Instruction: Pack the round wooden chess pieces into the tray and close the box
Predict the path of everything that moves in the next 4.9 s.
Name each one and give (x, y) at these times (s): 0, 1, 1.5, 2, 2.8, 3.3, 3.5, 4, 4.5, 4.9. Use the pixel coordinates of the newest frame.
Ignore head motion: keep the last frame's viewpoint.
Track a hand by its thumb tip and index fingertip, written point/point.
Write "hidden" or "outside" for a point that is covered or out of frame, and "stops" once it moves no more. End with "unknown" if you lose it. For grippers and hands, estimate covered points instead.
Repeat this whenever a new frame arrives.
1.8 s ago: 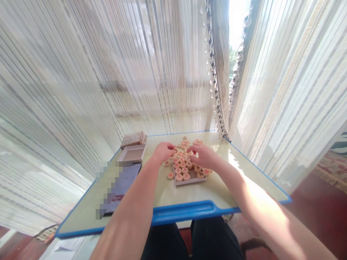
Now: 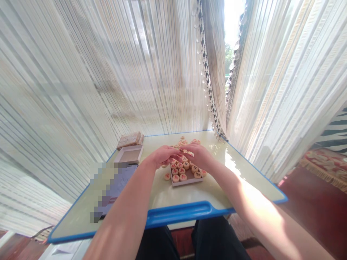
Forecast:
round wooden chess piece: (184, 152) (190, 170) (188, 171) (189, 172) (189, 171) (189, 172) (189, 171) (189, 172) hidden hidden
round wooden chess piece: hidden hidden hidden hidden hidden hidden hidden (163, 163) (181, 159) (182, 160)
left hand: (182, 153)/(183, 157) (171, 152)/(171, 153) (167, 150)/(168, 151) (167, 153)/(169, 154) (169, 154)/(171, 156) (161, 155)/(164, 155) (159, 160)/(161, 159) (162, 165)/(163, 163) (183, 160)/(181, 161) (184, 163)/(184, 158)
right hand: (183, 154)/(178, 150) (189, 174)/(187, 171) (190, 176)/(186, 173) (190, 177)/(187, 172) (190, 175)/(188, 170) (190, 174)/(188, 171) (189, 173)/(188, 171) (192, 163)/(191, 164) (185, 164)/(181, 158) (186, 162)/(183, 160)

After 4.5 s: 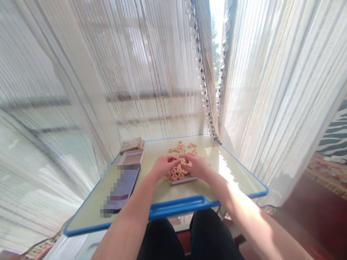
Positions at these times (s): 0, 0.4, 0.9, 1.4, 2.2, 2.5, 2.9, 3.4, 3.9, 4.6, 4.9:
round wooden chess piece: (179, 160) (180, 160) (183, 160) (187, 167) (187, 169) (186, 170) (186, 170) hidden hidden hidden hidden
left hand: (181, 161)/(180, 162) (182, 163)/(182, 159) (183, 163)/(183, 159) (172, 162)/(176, 161) (166, 158)/(170, 160) (162, 165)/(167, 156) (163, 165)/(170, 157) (162, 164)/(169, 156) (162, 165)/(168, 157) stops
right hand: (183, 164)/(179, 158) (184, 162)/(181, 160) (185, 163)/(183, 159) (187, 171)/(185, 167) (186, 171)/(185, 167) (189, 164)/(186, 162) (191, 157)/(189, 158) (184, 151)/(181, 152) (191, 154)/(189, 154) (194, 152)/(195, 152) (194, 154)/(194, 154)

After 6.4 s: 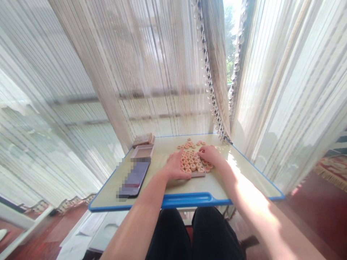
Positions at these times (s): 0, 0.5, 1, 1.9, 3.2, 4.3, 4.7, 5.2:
shallow square tray of chess pieces: (191, 165) (189, 162) (188, 162) stops
round wooden chess piece: (199, 154) (201, 155) (192, 157) (191, 162) hidden hidden hidden hidden
right hand: (198, 153)/(199, 153) (202, 153)/(200, 152) (191, 160)/(189, 156) (190, 166)/(190, 166) (195, 168)/(191, 167) (206, 155)/(202, 155) stops

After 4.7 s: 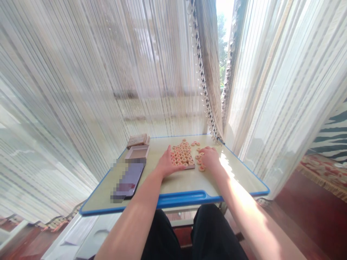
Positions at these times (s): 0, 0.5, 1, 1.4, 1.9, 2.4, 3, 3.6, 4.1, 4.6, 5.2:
round wooden chess piece: hidden hidden hidden hidden hidden hidden (178, 147) (173, 135) (181, 146) (179, 157) (182, 160)
left hand: (184, 168)/(170, 146) (173, 152)/(171, 147) (168, 152)/(169, 152) (163, 157)/(166, 154) (163, 157)/(165, 154) (162, 149)/(164, 144) (167, 145)/(172, 144) (175, 138)/(173, 134) (182, 146)/(183, 141) (181, 159)/(183, 155) (186, 165)/(185, 163)

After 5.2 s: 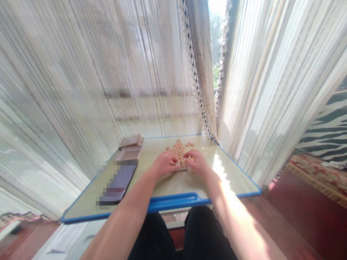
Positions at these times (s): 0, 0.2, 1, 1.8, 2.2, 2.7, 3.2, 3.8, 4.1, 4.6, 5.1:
left hand: (179, 167)/(178, 165) (179, 167)/(177, 166) (173, 163)/(178, 165) (161, 156)/(169, 153) (159, 157)/(165, 154) (161, 158)/(167, 157) (162, 157)/(167, 157) (161, 158)/(166, 154) stops
right hand: (186, 160)/(183, 159) (185, 161)/(182, 161) (185, 165)/(180, 166) (185, 162)/(181, 163) (185, 164)/(182, 162) (185, 165)/(182, 163) (185, 159)/(182, 159) (186, 160)/(183, 160) (185, 160)/(183, 160) (187, 154)/(187, 159) (187, 156)/(186, 160)

